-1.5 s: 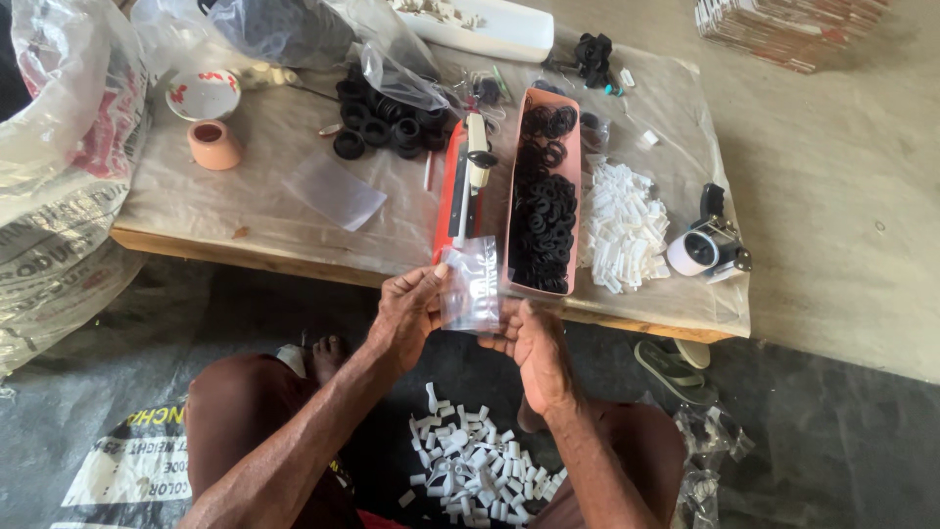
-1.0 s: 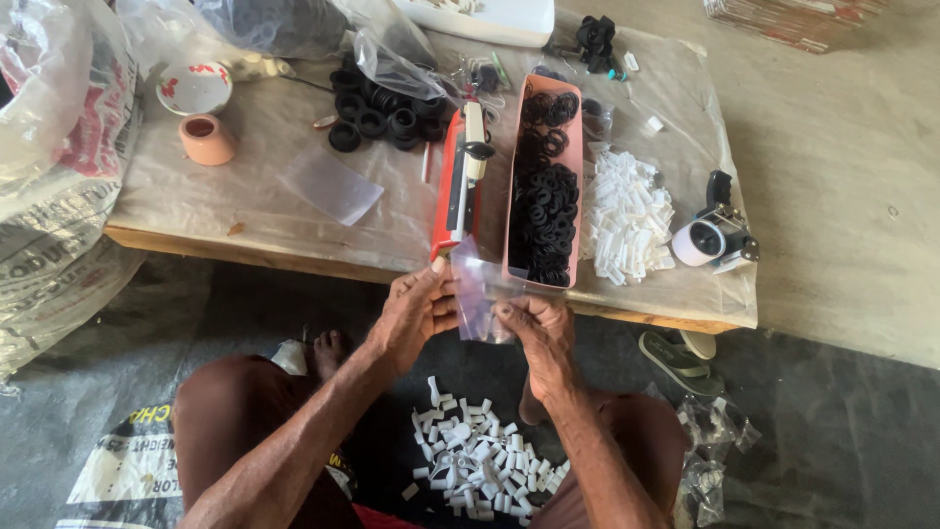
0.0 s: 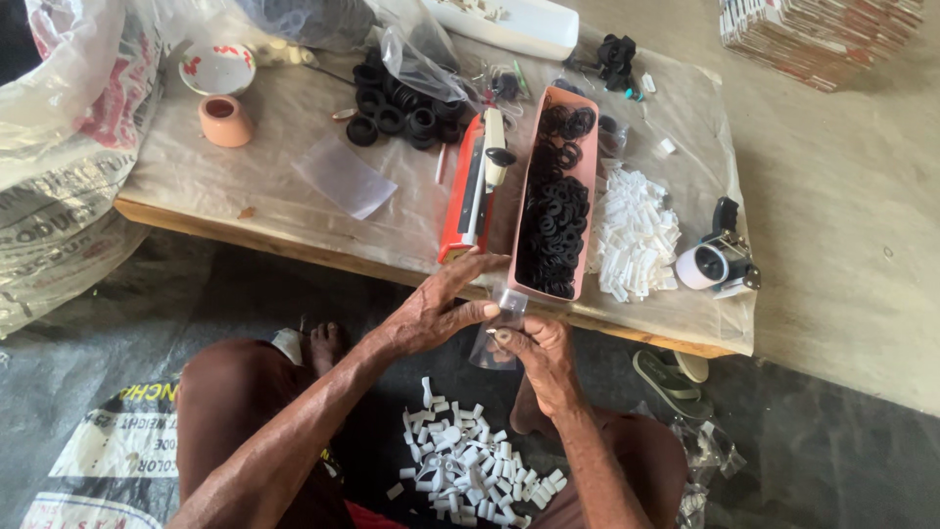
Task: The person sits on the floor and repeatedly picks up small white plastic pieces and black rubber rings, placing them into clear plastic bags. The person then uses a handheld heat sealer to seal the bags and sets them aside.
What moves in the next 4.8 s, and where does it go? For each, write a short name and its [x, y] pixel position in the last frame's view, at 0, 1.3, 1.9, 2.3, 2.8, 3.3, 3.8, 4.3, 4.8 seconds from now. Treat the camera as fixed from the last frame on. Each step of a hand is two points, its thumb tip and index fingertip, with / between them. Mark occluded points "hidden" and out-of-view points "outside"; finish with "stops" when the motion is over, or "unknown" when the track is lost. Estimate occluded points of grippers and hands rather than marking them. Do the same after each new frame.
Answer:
small clear plastic bag: [499, 329] [490, 341] [496, 330] [489, 342] [490, 340] [495, 333] [499, 343] [490, 347] [497, 329]
left hand: [496, 310]/[505, 269] [502, 329]/[494, 325] [500, 327]/[504, 322] [502, 330]/[497, 321] [506, 324]/[503, 310] [499, 319]/[502, 311] [503, 318]/[493, 312] [503, 323]/[485, 320] [494, 318]/[498, 312]
right hand: [499, 336]/[494, 330] [496, 340]/[500, 332] [515, 326]/[515, 323] [514, 326]/[515, 321] [512, 325]/[514, 324] [516, 320]/[518, 320] [512, 321]/[516, 325] stops

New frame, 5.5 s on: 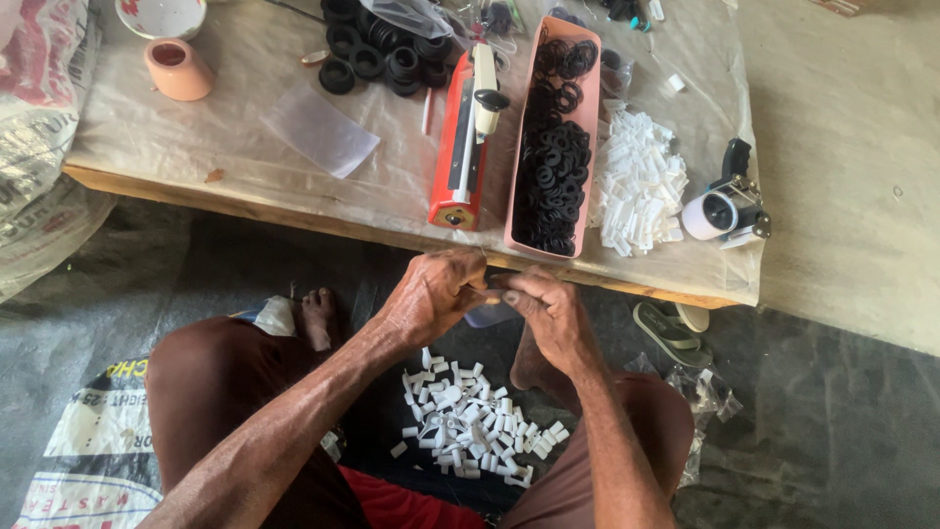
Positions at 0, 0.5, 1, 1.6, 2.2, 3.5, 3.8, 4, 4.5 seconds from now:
small clear plastic bag: [491, 309] [481, 307] [478, 315] [480, 329] [479, 326] [478, 317] [478, 305] stops
left hand: [492, 301]/[472, 288] [487, 280]/[485, 274] [492, 292]/[486, 284] [486, 289]/[484, 282] [492, 282]/[485, 276] [492, 268]/[477, 266] [488, 259]/[473, 258] stops
right hand: [506, 293]/[498, 284] [499, 294]/[510, 297] [497, 301]/[492, 291] [492, 306]/[491, 300] [486, 296]/[501, 307] [477, 304]/[481, 320] [478, 323]/[478, 327] [470, 319]/[476, 319] [481, 300]/[490, 322]

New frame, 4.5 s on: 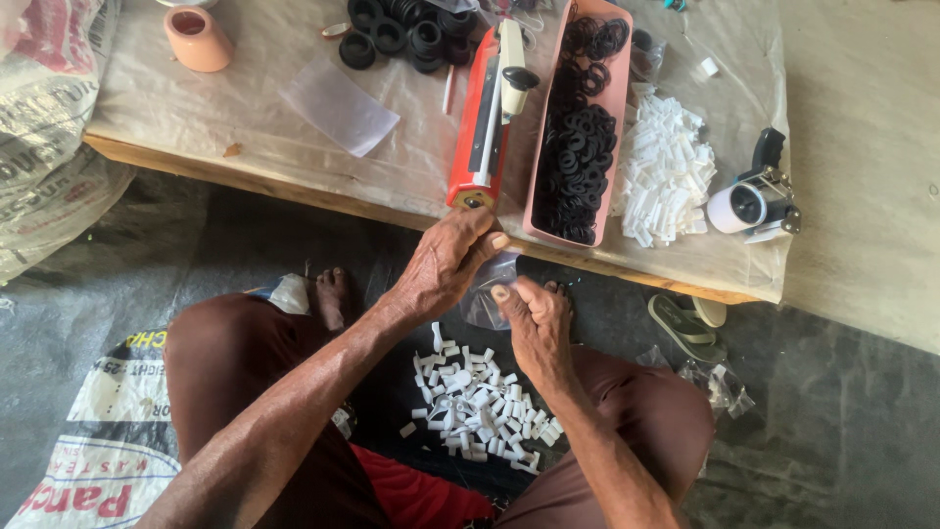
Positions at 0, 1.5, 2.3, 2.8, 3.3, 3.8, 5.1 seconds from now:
small clear plastic bag: [491, 291] [530, 257] [540, 261] [525, 252] [503, 272] [494, 285] [501, 289]
left hand: [505, 240]/[490, 241] [530, 299]/[504, 275] [503, 281]/[514, 266] [492, 275]/[508, 263] [481, 281]/[502, 253] [469, 296]/[496, 276] [487, 286]/[500, 273]
right hand: [497, 288]/[504, 310] [520, 286]/[513, 280] [520, 277]/[518, 283] [531, 271]/[526, 277] [512, 279]/[520, 290] [485, 336]/[482, 324] [569, 221]/[573, 207]

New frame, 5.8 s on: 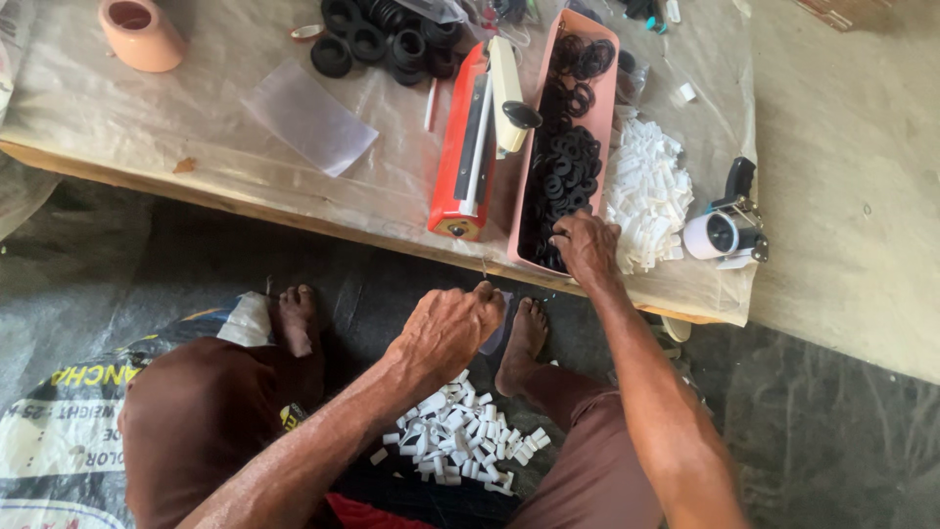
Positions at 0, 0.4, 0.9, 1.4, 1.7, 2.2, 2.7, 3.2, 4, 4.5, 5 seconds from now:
small clear plastic bag: [495, 322] [492, 323] [496, 326] [492, 323] [491, 319] [485, 319] [486, 300] [477, 308] [484, 298] [484, 360] [487, 353]
bunch of flat black rubber rings: hidden [584, 222] [621, 222] [619, 208] [617, 199] [615, 186] hidden hidden [580, 292] [518, 381] hidden
left hand: [474, 321]/[488, 295] [477, 320]/[488, 301] [473, 323]/[489, 303] [475, 328]/[484, 311] [472, 325]/[481, 304] [465, 329]/[480, 300] [455, 326]/[468, 297] [458, 323]/[459, 309] [485, 312]/[478, 290] [475, 355]/[483, 343] [467, 357]/[484, 339]
right hand: [551, 241]/[557, 231] [581, 219]/[580, 213] [637, 205]/[644, 216] [571, 184]/[573, 176] [561, 199]/[558, 186] [633, 166]/[624, 171] [606, 96]/[610, 90] [613, 87]/[609, 85] [599, 248]/[580, 258] [543, 350]/[526, 351] [530, 343]/[522, 340]

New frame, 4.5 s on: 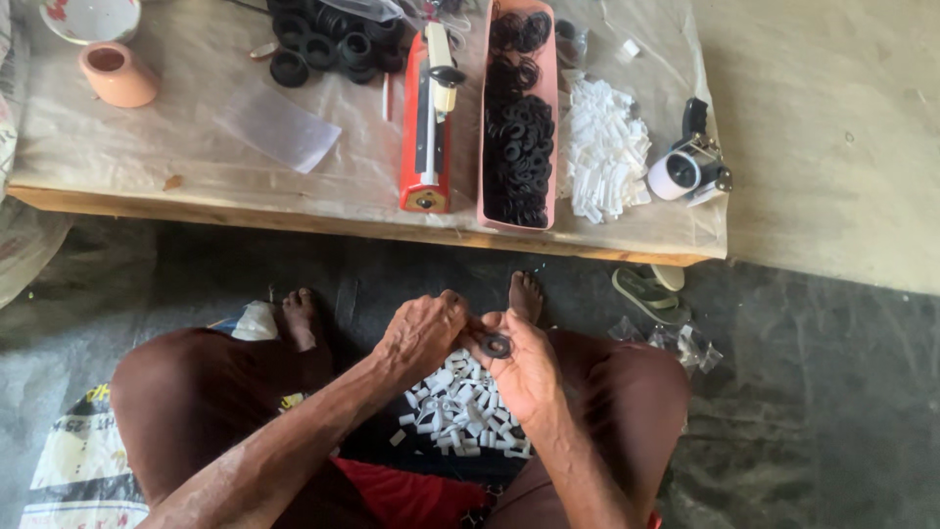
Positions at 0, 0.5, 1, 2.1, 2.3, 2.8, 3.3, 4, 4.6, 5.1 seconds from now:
small clear plastic bag: [461, 332] [463, 325] [465, 317] [467, 297] [465, 295] [461, 288] [472, 315] [470, 346] [468, 322] [401, 339]
bunch of small white plastic pieces: hidden hidden hidden [624, 236] [620, 233] [611, 226] [506, 355] [478, 357] hidden hidden
left hand: [452, 328]/[458, 316] [446, 332]/[460, 314] [449, 316]/[462, 310] [453, 298]/[465, 279] [452, 302]/[464, 275] [449, 292]/[462, 265] [459, 325]/[465, 312] [455, 352]/[462, 336] [462, 346]/[460, 338] [453, 344]/[459, 339]
right hand: [514, 313]/[499, 317] [499, 307]/[493, 307] [571, 265]/[568, 263] [623, 198]/[625, 199] [573, 203]/[587, 200] [600, 198]/[598, 185] [497, 333]/[493, 322] [482, 335]/[472, 332] [472, 364]/[471, 351] [424, 238]/[427, 224]

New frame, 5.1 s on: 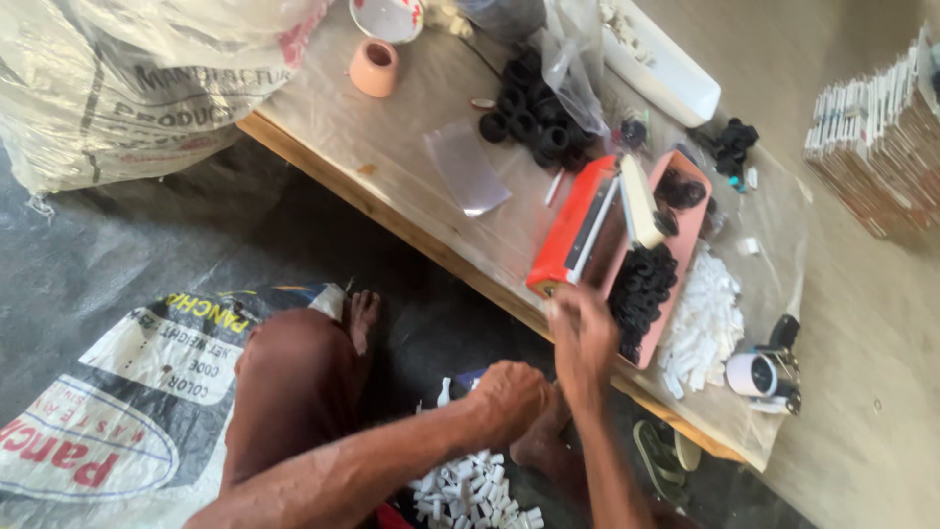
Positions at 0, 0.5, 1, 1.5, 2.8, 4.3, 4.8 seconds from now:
small clear plastic bag: [473, 382] [477, 402] [503, 404] [530, 405] [546, 382] hidden hidden
thick black rubber grommet: hidden hidden [577, 236] [563, 437] hidden hidden hidden
left hand: [522, 410]/[526, 407] [542, 429]/[548, 402] [524, 400]/[532, 399] [522, 395]/[535, 394] [534, 417]/[552, 392] [534, 412]/[565, 393] [500, 409]/[527, 399]
right hand: [556, 309]/[563, 299] [530, 166]/[536, 170] [566, 261]/[596, 212] [585, 445]/[574, 420] [548, 405]/[552, 384] [545, 417]/[545, 405] [531, 428]/[536, 400]

